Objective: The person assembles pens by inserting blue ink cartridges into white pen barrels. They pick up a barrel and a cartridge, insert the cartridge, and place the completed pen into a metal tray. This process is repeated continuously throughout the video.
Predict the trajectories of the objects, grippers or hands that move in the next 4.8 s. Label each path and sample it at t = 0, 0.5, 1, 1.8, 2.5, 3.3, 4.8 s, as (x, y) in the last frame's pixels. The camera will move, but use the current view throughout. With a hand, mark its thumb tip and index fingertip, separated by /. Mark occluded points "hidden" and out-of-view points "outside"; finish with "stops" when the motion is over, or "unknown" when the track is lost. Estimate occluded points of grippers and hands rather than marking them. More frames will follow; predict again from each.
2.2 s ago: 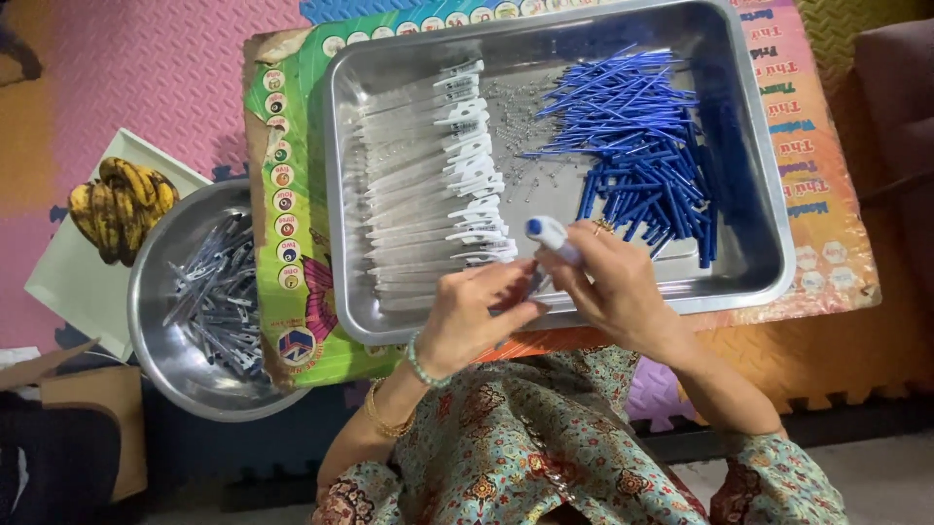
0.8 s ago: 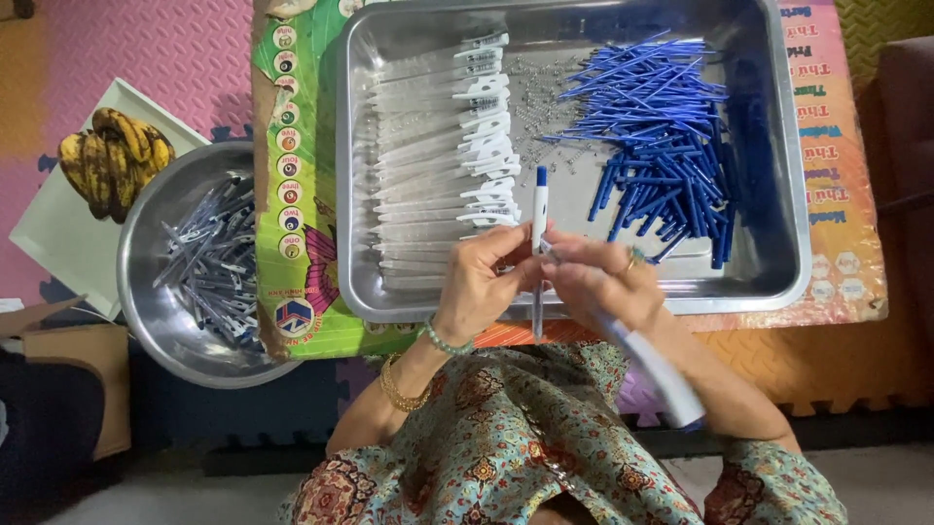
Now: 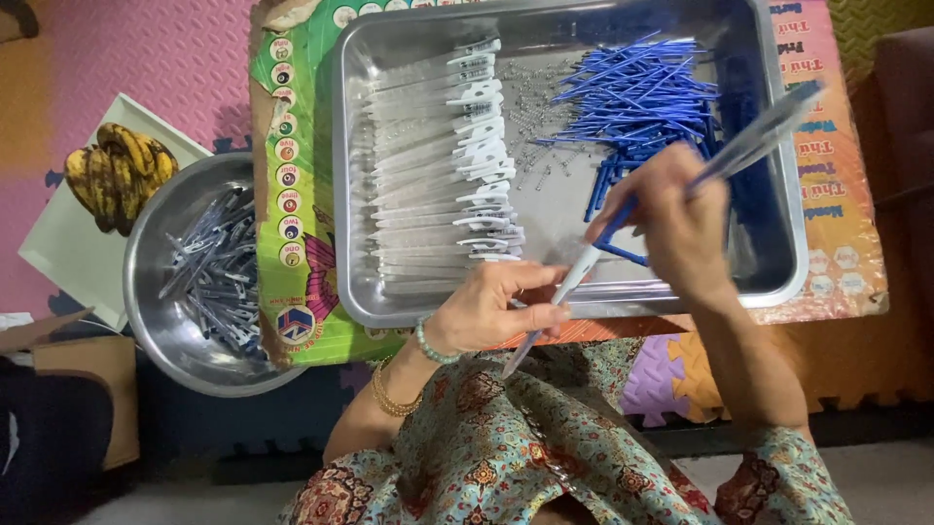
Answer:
white and blue retractable pen: (737, 153) (701, 166) (656, 130) (685, 136) (671, 146) (718, 92) (712, 190)
clear pen barrel with white clip: (556, 302) (550, 257) (595, 196) (544, 182) hidden hidden hidden
thin blue ink cartridge: hidden hidden hidden (601, 193) (585, 176) hidden hidden
left hand: (565, 315)/(582, 279) (533, 270)/(543, 250) (623, 220)/(573, 193) (520, 173)/(533, 163) (464, 183)/(467, 153) (410, 105)/(437, 122) (183, 235)/(151, 228)
right hand: (649, 161)/(619, 197) (691, 178)/(702, 158) (610, 179)/(580, 191) (629, 201)/(617, 212) (635, 178)/(628, 180) (707, 110)/(712, 83) (683, 181)/(687, 151)

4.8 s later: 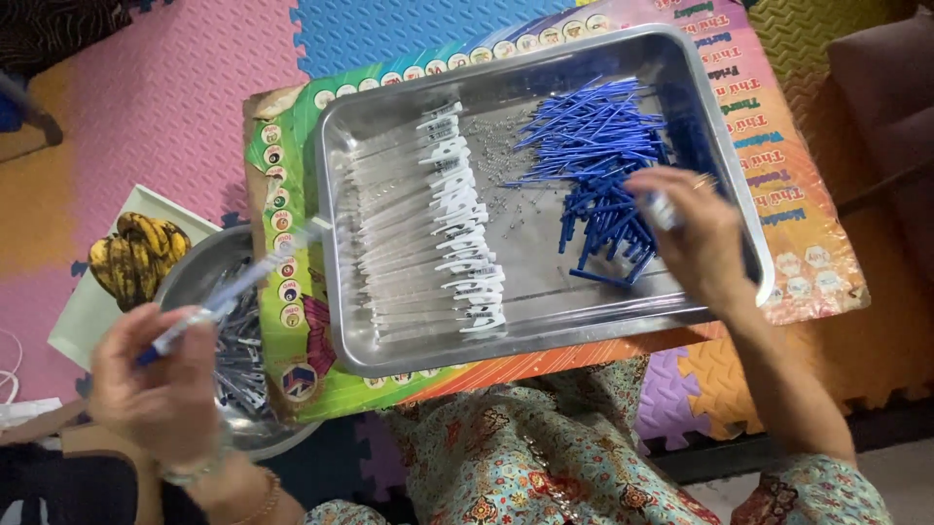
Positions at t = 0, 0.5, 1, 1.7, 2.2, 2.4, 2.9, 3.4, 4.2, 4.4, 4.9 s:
white and blue retractable pen: (664, 213) (498, 342) (566, 285) (644, 256) (656, 268) (653, 271) (609, 385) (662, 259) (824, 162) (694, 224) (744, 127)
clear pen barrel with white clip: (233, 289) (467, 277) (498, 283) (515, 292) (527, 287) (528, 289) (523, 279) (536, 284) (505, 284) (507, 263) (491, 197)
left hand: (186, 313)/(158, 310) (483, 289)/(473, 251) (503, 292)/(503, 239) (522, 297)/(526, 256) (538, 296)/(537, 255) (538, 299)/(535, 258) (528, 287)/(531, 255) (529, 301)/(544, 269) (501, 298)/(517, 266) (498, 280)/(517, 249) (471, 206)/(478, 209)
right hand: (637, 207)/(633, 181) (511, 335)/(483, 312) (522, 296)/(514, 314) (557, 270)/(552, 278) (550, 277)/(565, 266) (546, 279)/(563, 271) (536, 308)/(536, 302) (578, 254)/(558, 258) (740, 176)/(724, 187) (696, 194)/(703, 165) (676, 152)/(660, 156)

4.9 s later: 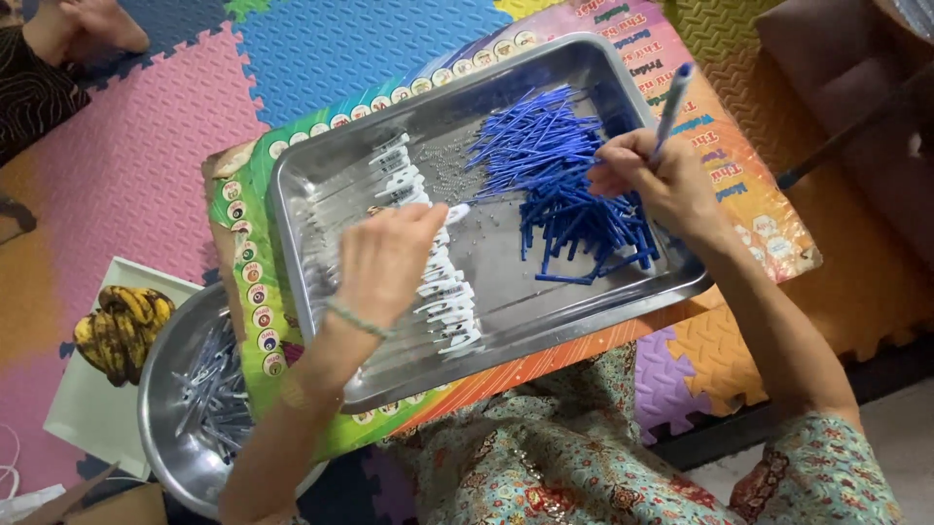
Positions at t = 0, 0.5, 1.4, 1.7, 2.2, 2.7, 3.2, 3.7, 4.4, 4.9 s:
white and blue retractable pen: (668, 117) (602, 149) (610, 114) (606, 122) (544, 178) (553, 194) (485, 367) (595, 288) (568, 265) (567, 268)
clear pen barrel with white clip: hidden hidden hidden hidden hidden (207, 321) (413, 328) (436, 296) (462, 297) (466, 298)
left hand: (430, 229)/(437, 231) (415, 214)/(422, 219) (279, 290)/(270, 262) (315, 321)/(313, 299) (328, 341)/(315, 308) (218, 361)/(200, 337) (429, 338)/(431, 307) (418, 285)/(430, 263) (472, 303)/(465, 263) (478, 307)/(468, 268)
right hand: (612, 149)/(599, 154) (609, 152)/(588, 139) (598, 119)/(595, 92) (592, 127)/(590, 102) (558, 176)/(520, 156) (546, 184)/(519, 169) (476, 317)/(460, 307) (509, 289)/(498, 285) (473, 287)/(482, 277) (473, 286)/(483, 278)

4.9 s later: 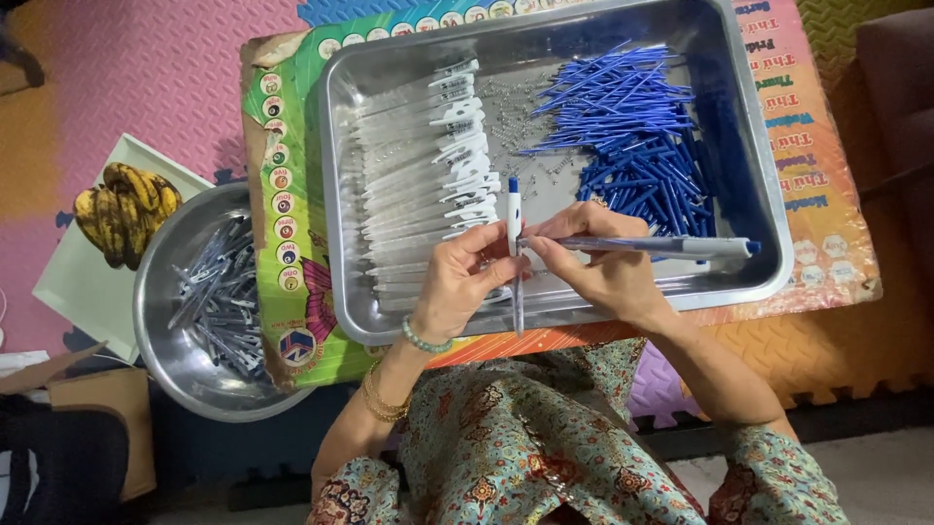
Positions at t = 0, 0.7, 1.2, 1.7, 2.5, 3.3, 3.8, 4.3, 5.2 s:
white and blue retractable pen: (642, 245) (624, 285) (653, 248) (645, 239) (658, 243) (645, 302) (624, 238) (712, 235) (668, 250)
clear pen barrel with white clip: (517, 254) (515, 258) (520, 259) (515, 260) (519, 254) (517, 262) (542, 265) (526, 251) (531, 258)
left hand: (529, 266)/(526, 222) (529, 263)/(529, 229) (528, 264)/(531, 230) (527, 267)/(526, 235) (528, 257)/(536, 231) (530, 268)/(533, 234) (531, 286)/(546, 251) (533, 260)/(543, 229) (545, 266)/(545, 226)
right hand: (533, 242)/(544, 236) (537, 263)/(541, 259) (538, 240)/(551, 237) (533, 243)/(544, 241) (548, 236)/(561, 230) (540, 266)/(547, 264) (573, 227)/(567, 229) (597, 240)/(588, 254) (548, 246)/(564, 236)

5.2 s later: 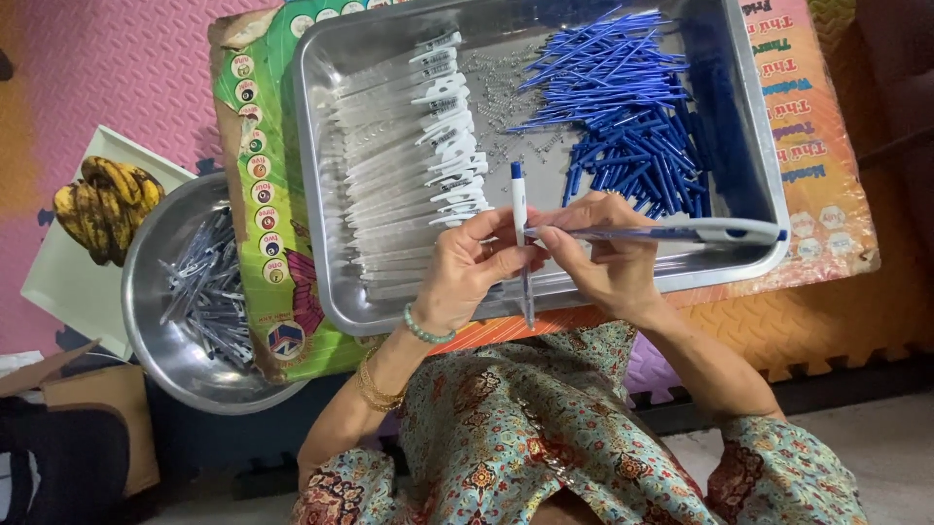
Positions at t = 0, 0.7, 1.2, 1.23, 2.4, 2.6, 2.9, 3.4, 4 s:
white and blue retractable pen: (664, 232) (608, 350) (682, 198) (691, 199) (704, 42) (773, 2) (662, 56) (706, 14) (676, 45)
clear pen barrel with white clip: (522, 244) (523, 239) (540, 251) (544, 254) (516, 178) (478, 124) hidden hidden hidden
left hand: (538, 252)/(537, 210) (535, 245)/(533, 211) (535, 274)/(555, 238) (537, 276)/(558, 241) (502, 188)/(523, 169) (454, 119)/(475, 111) (476, 113)/(463, 125) (419, 162)/(437, 146) (281, 137)/(283, 96)
right hand: (539, 232)/(556, 221) (537, 260)/(541, 261) (597, 203)/(577, 203) (600, 208)/(580, 207) (635, 107)/(617, 125) (698, 44)/(677, 56) (645, 66)/(645, 76) (678, 36)/(666, 44) (680, 65)/(683, 46)

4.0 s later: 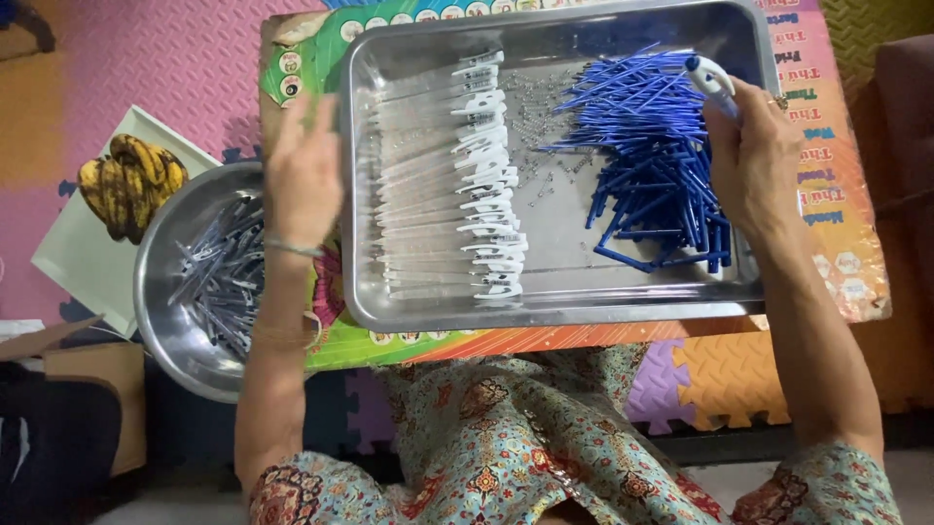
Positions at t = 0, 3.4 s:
white and blue retractable pen: (712, 85) (670, 135)
left hand: (327, 132)/(334, 94) (288, 347)/(285, 325)
right hand: (715, 104)/(718, 86) (703, 137)/(695, 115)

